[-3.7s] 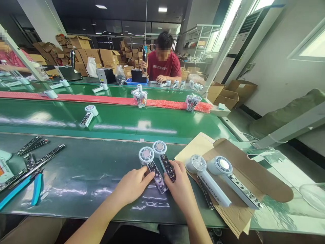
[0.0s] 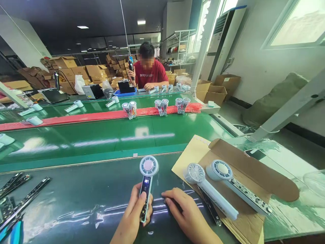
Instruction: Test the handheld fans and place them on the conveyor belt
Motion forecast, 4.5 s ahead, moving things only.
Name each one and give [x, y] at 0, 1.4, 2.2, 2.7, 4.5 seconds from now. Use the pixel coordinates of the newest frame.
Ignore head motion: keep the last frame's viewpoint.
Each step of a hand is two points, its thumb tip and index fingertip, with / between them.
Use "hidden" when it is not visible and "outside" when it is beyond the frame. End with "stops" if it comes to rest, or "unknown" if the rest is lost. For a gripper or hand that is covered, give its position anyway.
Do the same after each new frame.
light blue handheld fan: [147, 182] [152, 185] [151, 188] [150, 188] hidden
left hand: [145, 190]/[148, 187] [148, 196]/[149, 188] [147, 197]/[150, 190] [147, 198]/[149, 192] unknown
right hand: [169, 198]/[162, 198] [169, 200]/[162, 197] [169, 200]/[162, 197] [168, 215]/[161, 210] unknown

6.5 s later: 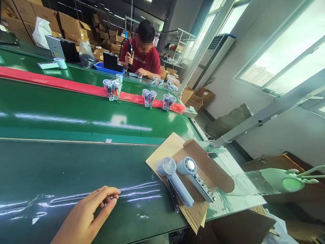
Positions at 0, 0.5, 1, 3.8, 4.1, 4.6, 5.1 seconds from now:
light blue handheld fan: hidden [173, 177] [162, 175] hidden hidden hidden hidden
light blue handheld fan: [174, 179] [174, 179] [174, 179] [174, 179] [170, 178] [143, 199] [142, 199]
left hand: [116, 199]/[118, 198] [116, 199]/[119, 198] [117, 200]/[120, 199] [120, 205]/[123, 199] [141, 206]/[148, 202] [139, 207]/[137, 179] [141, 220]/[149, 196]

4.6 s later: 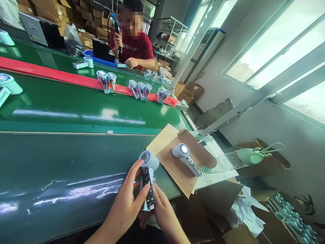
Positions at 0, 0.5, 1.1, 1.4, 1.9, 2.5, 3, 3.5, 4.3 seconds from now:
light blue handheld fan: [148, 176] [146, 175] [157, 182] [155, 183] [152, 164] [146, 159] [148, 161] [153, 159] [234, 224]
light blue handheld fan: [186, 158] [185, 156] [183, 181] [179, 175] [174, 168] [180, 165] [168, 165] [164, 163] outside
left hand: [145, 182]/[141, 161] [147, 191]/[152, 174] [158, 205]/[165, 184] [146, 218]/[165, 182] [159, 198]/[165, 175] [151, 186]/[154, 175] [149, 190]/[156, 174] [143, 192]/[149, 179] unknown
right hand: [150, 186]/[142, 197] [178, 153]/[179, 142] [181, 163]/[186, 161] [176, 160]/[182, 158] [181, 163]/[171, 149] [188, 171]/[192, 161] [173, 165]/[179, 167] [149, 167]/[159, 164] outside

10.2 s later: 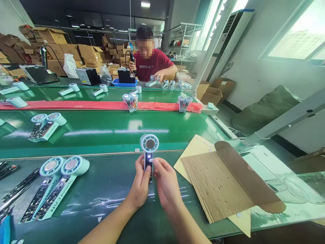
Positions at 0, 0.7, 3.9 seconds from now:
light blue handheld fan: [149, 153] [162, 162] hidden
small white sticker: [151, 160] [164, 171] hidden
left hand: [147, 165]/[146, 156] [158, 180]/[152, 163] [191, 191]/[186, 176]
right hand: [155, 160]/[153, 164] [167, 173]/[169, 169] outside/[273, 236]

